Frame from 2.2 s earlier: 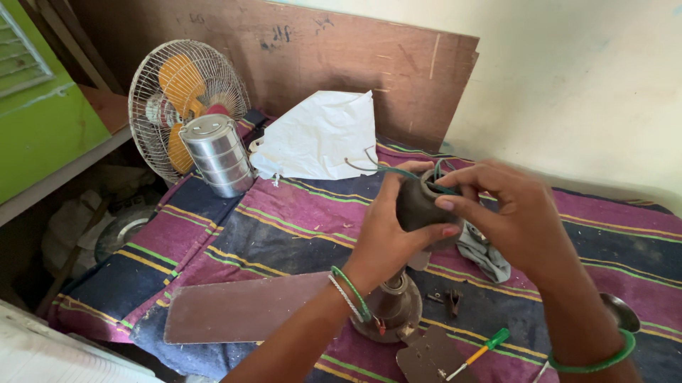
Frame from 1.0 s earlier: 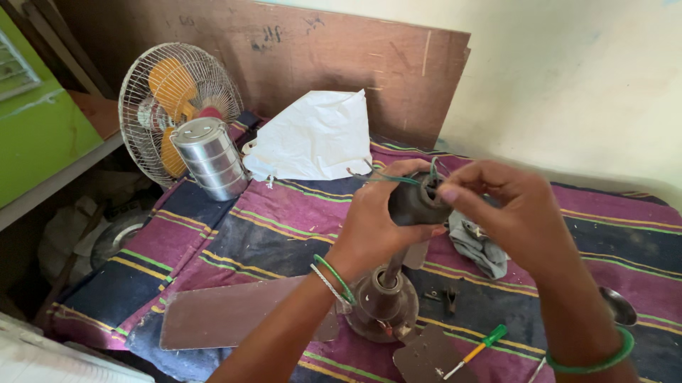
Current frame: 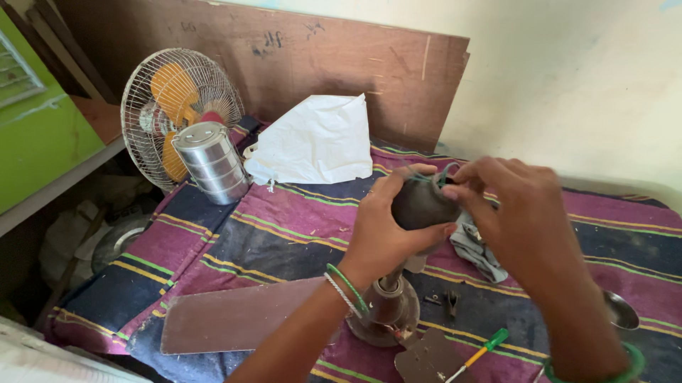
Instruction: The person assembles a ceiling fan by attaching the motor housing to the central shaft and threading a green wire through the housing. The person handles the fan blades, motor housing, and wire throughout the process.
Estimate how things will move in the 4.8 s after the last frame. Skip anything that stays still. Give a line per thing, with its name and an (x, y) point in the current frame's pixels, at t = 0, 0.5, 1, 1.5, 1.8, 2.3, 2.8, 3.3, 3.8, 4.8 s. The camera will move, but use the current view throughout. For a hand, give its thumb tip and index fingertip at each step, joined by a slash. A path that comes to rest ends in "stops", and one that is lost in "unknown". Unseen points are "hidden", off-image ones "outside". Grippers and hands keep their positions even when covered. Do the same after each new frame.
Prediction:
dark bell-shaped fan housing cover: (422, 206) (414, 202) (423, 210) (411, 223) (418, 223) (421, 214) (423, 210) (428, 225) (423, 220) (422, 220)
green electrical wire: (437, 178) (448, 179) (451, 200) (453, 208) (459, 207) (444, 177) stops
left hand: (450, 231)/(427, 169) (439, 231)/(422, 166) (444, 228)/(441, 167) (420, 190)/(435, 176) (417, 187)/(436, 175) (434, 207)/(435, 175) (446, 217)/(438, 203) (433, 201)/(425, 197) (425, 194)/(427, 181) (434, 201)/(430, 192)
right hand: (451, 191)/(461, 181) (480, 221)/(459, 195) (432, 215)/(446, 187) (430, 219)/(454, 212) (431, 209)/(464, 217) (490, 193)/(450, 190) (463, 191)/(456, 205) (440, 208)/(445, 198) (443, 205)/(442, 193) (443, 206)/(446, 190)

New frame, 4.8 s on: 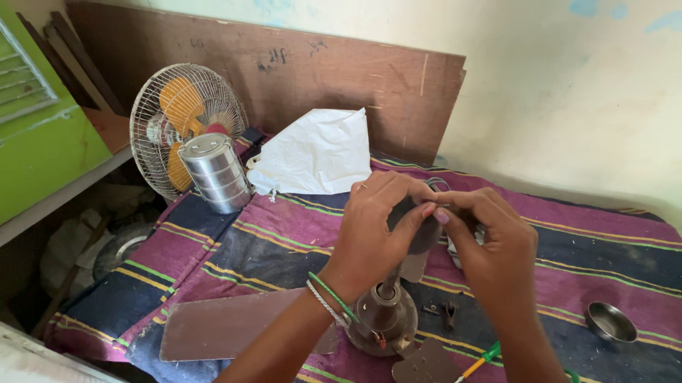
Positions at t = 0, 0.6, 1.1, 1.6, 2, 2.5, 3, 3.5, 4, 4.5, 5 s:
dark bell-shaped fan housing cover: (419, 224) (419, 213) (416, 212) (417, 223) (413, 226) (411, 234) (408, 235) (412, 237) (416, 238) (420, 241) (420, 241)
green electrical wire: (437, 185) (433, 180) (434, 176) (463, 270) (437, 272) (465, 218) (434, 183) (434, 183) (439, 167) (419, 161) (417, 155)
left hand: (431, 206)/(427, 197) (445, 231)/(421, 166) (441, 224)/(419, 167) (439, 234)/(418, 182) (437, 235)/(417, 187) (432, 243)/(414, 188) (427, 246)/(412, 194) (433, 242)/(412, 188) (431, 242)/(415, 189) (426, 212)/(411, 188) (410, 203)/(405, 192)
right hand: (440, 212)/(443, 196) (457, 193)/(444, 181) (435, 181)/(433, 169) (428, 184)/(426, 175) (437, 190)/(428, 176) (455, 234)/(457, 220) (444, 304)/(425, 282) (498, 225)/(492, 195) (468, 180)/(451, 174) (452, 166)/(433, 169) (446, 177)/(423, 177)

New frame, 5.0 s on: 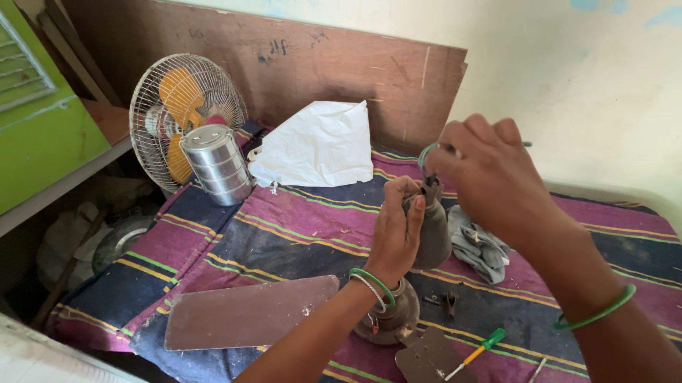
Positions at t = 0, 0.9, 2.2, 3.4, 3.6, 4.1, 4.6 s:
dark bell-shaped fan housing cover: (430, 234) (432, 236) (434, 239) (424, 215) (422, 212) (430, 212) (433, 210)
green electrical wire: (428, 150) (429, 165) (508, 251) (457, 266) (469, 260) (479, 276) (450, 264)
left hand: (421, 197)/(414, 187) (426, 203)/(416, 189) (443, 210)/(431, 193) (444, 240)/(415, 185) (449, 236)/(410, 182) (457, 234)/(417, 177) (455, 227)/(418, 177)
right hand: (458, 171)/(436, 171) (460, 174)/(446, 175) (530, 198)/(517, 215) (458, 196)/(443, 180) (458, 199)/(445, 177) (454, 206)/(452, 186) (448, 218)/(451, 196)

